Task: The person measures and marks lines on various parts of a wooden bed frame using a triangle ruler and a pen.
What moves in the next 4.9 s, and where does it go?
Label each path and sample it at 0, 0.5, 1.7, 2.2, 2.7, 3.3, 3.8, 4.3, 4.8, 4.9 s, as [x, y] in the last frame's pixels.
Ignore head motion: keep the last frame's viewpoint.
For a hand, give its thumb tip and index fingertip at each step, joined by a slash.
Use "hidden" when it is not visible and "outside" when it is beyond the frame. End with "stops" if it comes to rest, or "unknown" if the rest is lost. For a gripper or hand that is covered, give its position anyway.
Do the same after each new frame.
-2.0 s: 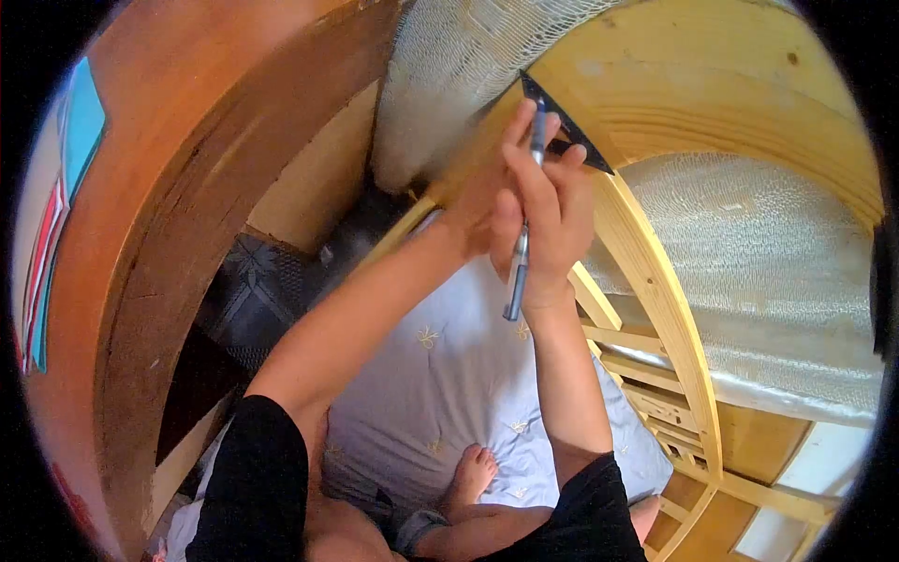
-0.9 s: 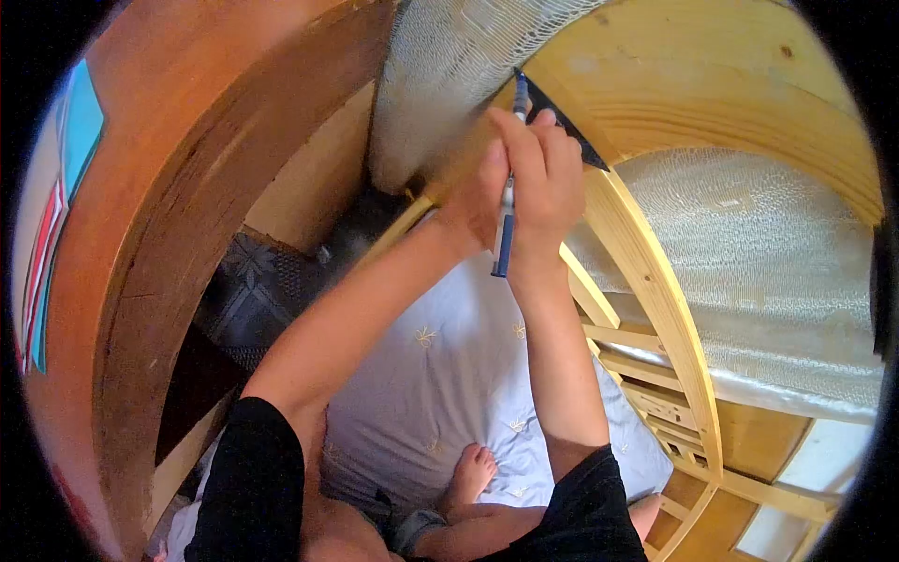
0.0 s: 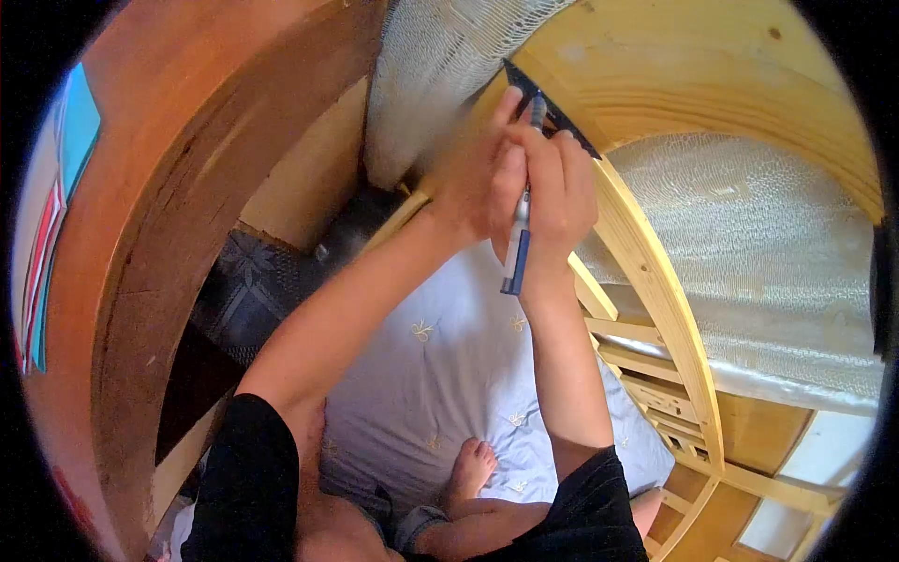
blue and silver pen: [525, 194] [547, 215] [629, 288] [653, 279] [584, 254] [548, 213] [544, 209] stops
dark triangle ruler: [553, 115] [550, 115] [542, 121] [552, 134] [558, 129] [556, 125] [555, 123] [553, 122] [543, 116] [542, 116]
left hand: [527, 152]/[533, 100] [547, 181]/[564, 131] [535, 175]/[579, 137] [541, 189]/[584, 152] [552, 186]/[575, 143] [544, 136]/[560, 139] [551, 146]/[559, 148] [547, 145]/[556, 148] [542, 147]/[544, 126] [542, 148]/[543, 122]
right hand: [505, 148]/[513, 123] [543, 162]/[542, 148] [617, 252]/[638, 233] [649, 255]/[662, 220] [570, 214]/[599, 206] [540, 181]/[567, 166] [533, 174]/[560, 156] [531, 174]/[560, 156] [524, 181]/[561, 155] [525, 183]/[561, 157]

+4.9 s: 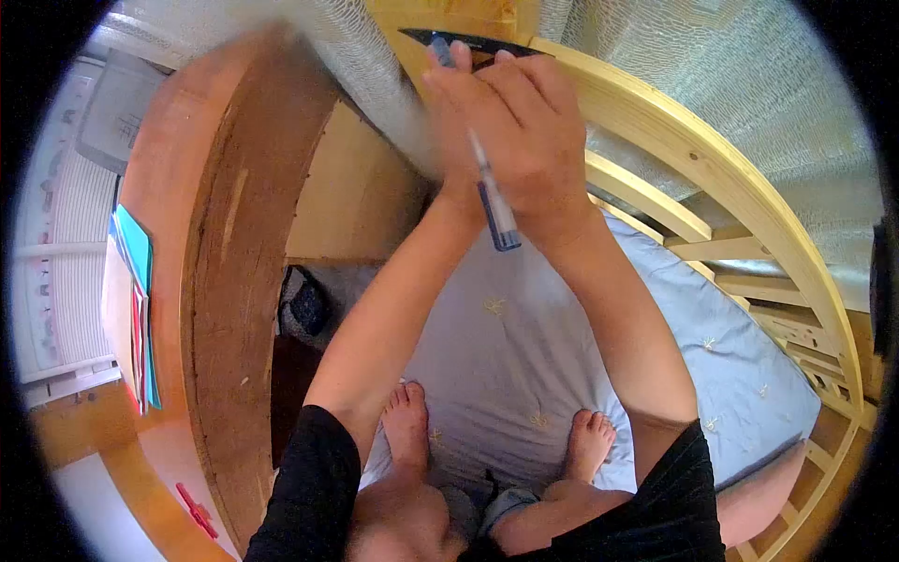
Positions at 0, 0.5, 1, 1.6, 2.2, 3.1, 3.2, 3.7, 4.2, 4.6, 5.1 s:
blue and silver pen: [475, 142] [489, 147] [519, 155] [560, 167] [582, 168] [595, 158] [593, 156] [525, 241] [515, 211] [538, 193] [575, 108]
dark triangle ruler: [475, 46] [478, 47] [474, 47] [478, 48] [477, 48] [469, 50] [472, 48] hidden hidden hidden [440, 71]
left hand: [492, 76]/[487, 51] [516, 105]/[491, 54] [524, 117]/[498, 53] [534, 112]/[506, 56] [541, 111]/[506, 57] [508, 87]/[498, 62] [515, 98]/[507, 65] unknown
right hand: [450, 123]/[446, 77] [470, 117]/[462, 65] [498, 123]/[486, 74] [533, 125]/[530, 90] [552, 109]/[552, 86] [569, 84]/[560, 67] [567, 81]/[558, 64] [500, 173]/[497, 143] [478, 197]/[486, 144] [511, 169]/[527, 151] [506, 79]/[547, 72]

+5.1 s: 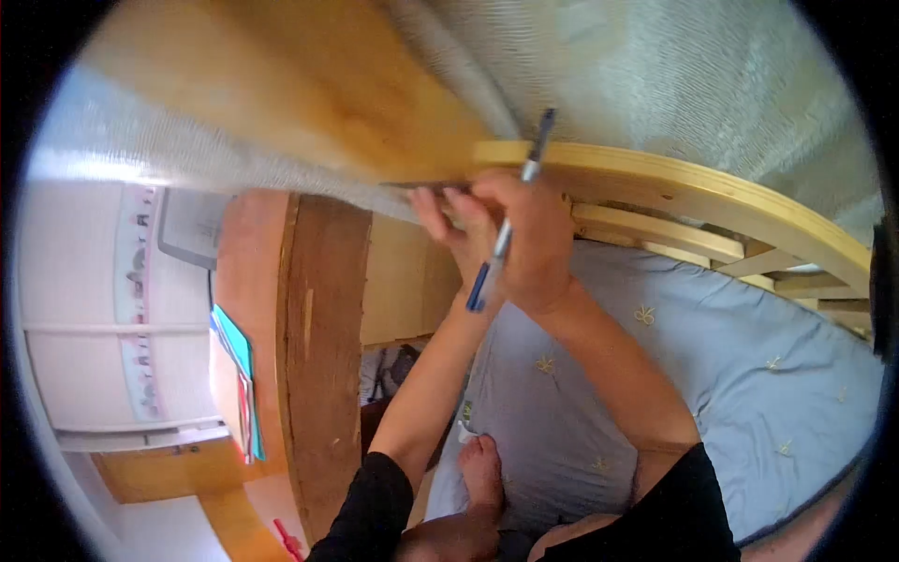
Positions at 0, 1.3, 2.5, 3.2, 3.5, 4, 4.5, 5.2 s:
blue and silver pen: [514, 211] [722, 426] hidden hidden hidden hidden hidden hidden
dark triangle ruler: [428, 185] [662, 334] hidden hidden hidden hidden hidden hidden
left hand: [490, 203]/[444, 183] [646, 326]/[653, 322] unknown
right hand: [449, 208]/[472, 194] [690, 383]/[713, 403] unknown

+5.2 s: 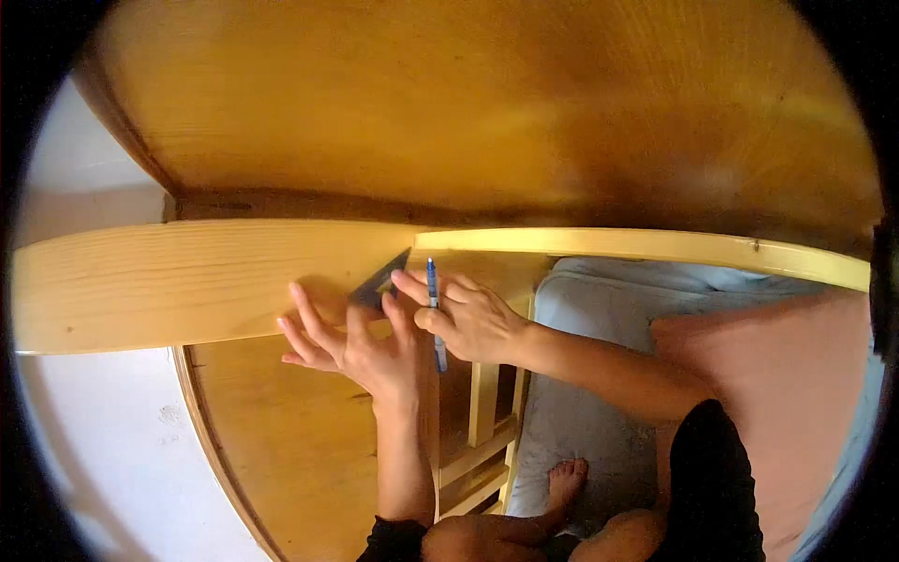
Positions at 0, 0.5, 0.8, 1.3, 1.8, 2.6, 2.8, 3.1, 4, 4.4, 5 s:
blue and silver pen: [435, 315] [426, 310] [424, 311] [433, 314] [437, 321] [454, 325] [449, 321] [449, 329] [461, 312] [452, 313] [451, 317]
dark triangle ruler: [384, 285] [391, 247] [386, 240] [383, 252] [397, 241] [396, 233] [388, 233] [391, 232] stops
left hand: [385, 291]/[372, 316] [372, 264]/[366, 238] [370, 261]/[372, 228] [364, 271]/[373, 237] [378, 258]/[392, 226] [368, 246]/[392, 220] [360, 246]/[386, 220] [364, 244]/[387, 218] [364, 240]/[391, 217] unknown
right hand: [427, 322]/[424, 311] [418, 314]/[418, 306] [416, 314]/[415, 306] [424, 320]/[424, 311] [427, 327]/[424, 315] [424, 340]/[441, 323] [418, 331]/[433, 316] [418, 341]/[427, 319] [439, 298]/[427, 269] [432, 294]/[416, 270] [432, 301]/[417, 277]

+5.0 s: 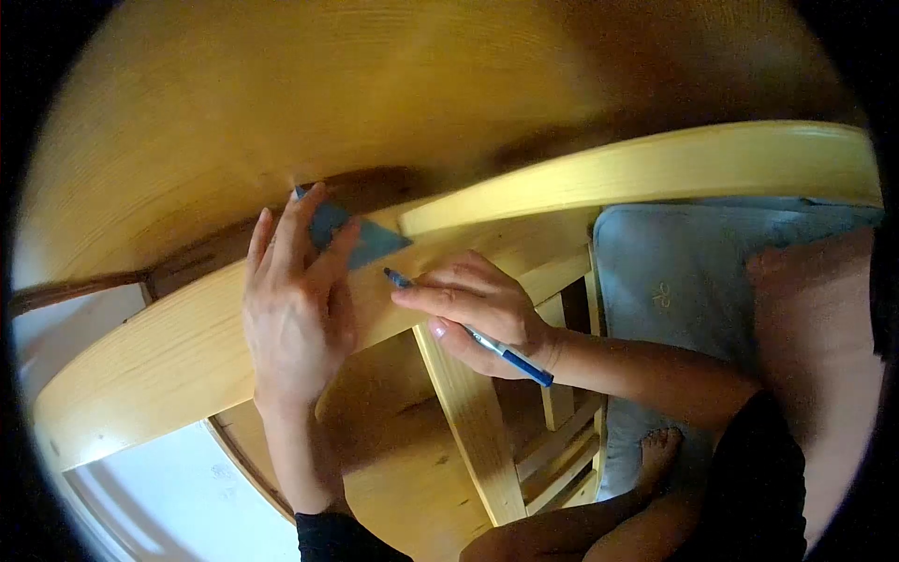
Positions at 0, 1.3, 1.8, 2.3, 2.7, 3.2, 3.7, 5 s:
blue and silver pen: [466, 327] [462, 326] [459, 324] [457, 325] [464, 327] [482, 379] [485, 370] [494, 351]
dark triangle ruler: [355, 235] [355, 234] [354, 233] [354, 234] [353, 233] [271, 305] [328, 281] [401, 290]
left hand: [324, 261]/[348, 218] [329, 257]/[348, 217] [331, 257]/[347, 217] [331, 256]/[348, 219] [333, 255]/[348, 218] [295, 321]/[257, 290] [340, 292]/[324, 259] [439, 324]/[409, 289]
right hand: [439, 310]/[402, 290] [429, 313]/[398, 287] [428, 312]/[399, 285] [425, 316]/[398, 287] [433, 312]/[398, 287] [456, 363]/[422, 345] [457, 352]/[425, 331] [472, 352]/[428, 340]

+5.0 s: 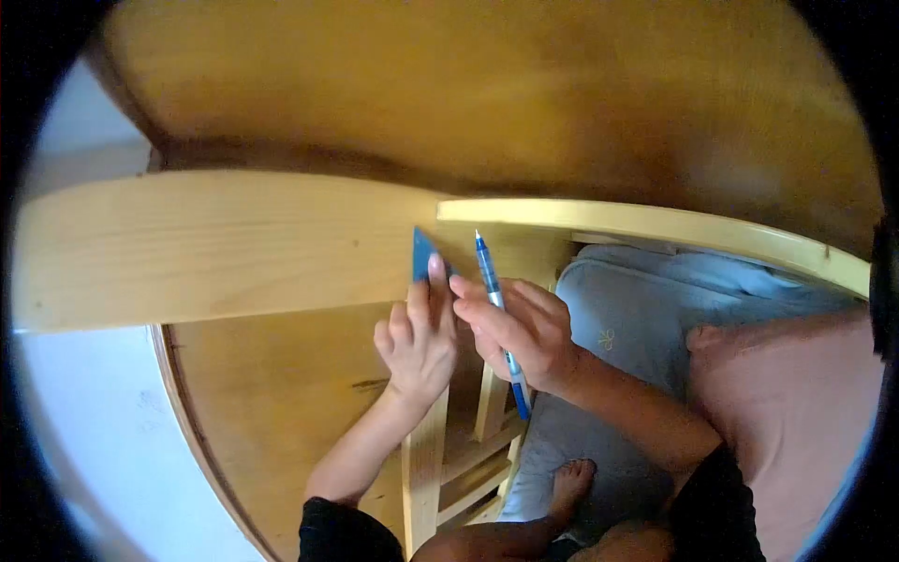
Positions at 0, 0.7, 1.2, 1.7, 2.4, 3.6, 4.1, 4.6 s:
blue and silver pen: [501, 323] [477, 308] [481, 303] [484, 302] [482, 300] [511, 307] [485, 267] [482, 266]
dark triangle ruler: [427, 259] [424, 249] [427, 240] stops
left hand: [436, 301]/[427, 262] [444, 312]/[427, 269] [458, 306]/[448, 265] [461, 305]/[454, 262] [458, 304]/[452, 260] [463, 303]/[446, 259] [464, 300]/[446, 257] [464, 302]/[451, 254]
right hand: [473, 326]/[459, 297] [459, 305]/[459, 294] [466, 299]/[462, 288] [466, 299]/[464, 289] [464, 301]/[459, 288] [469, 287]/[453, 262] [453, 249]/[445, 215] [450, 247]/[442, 213]

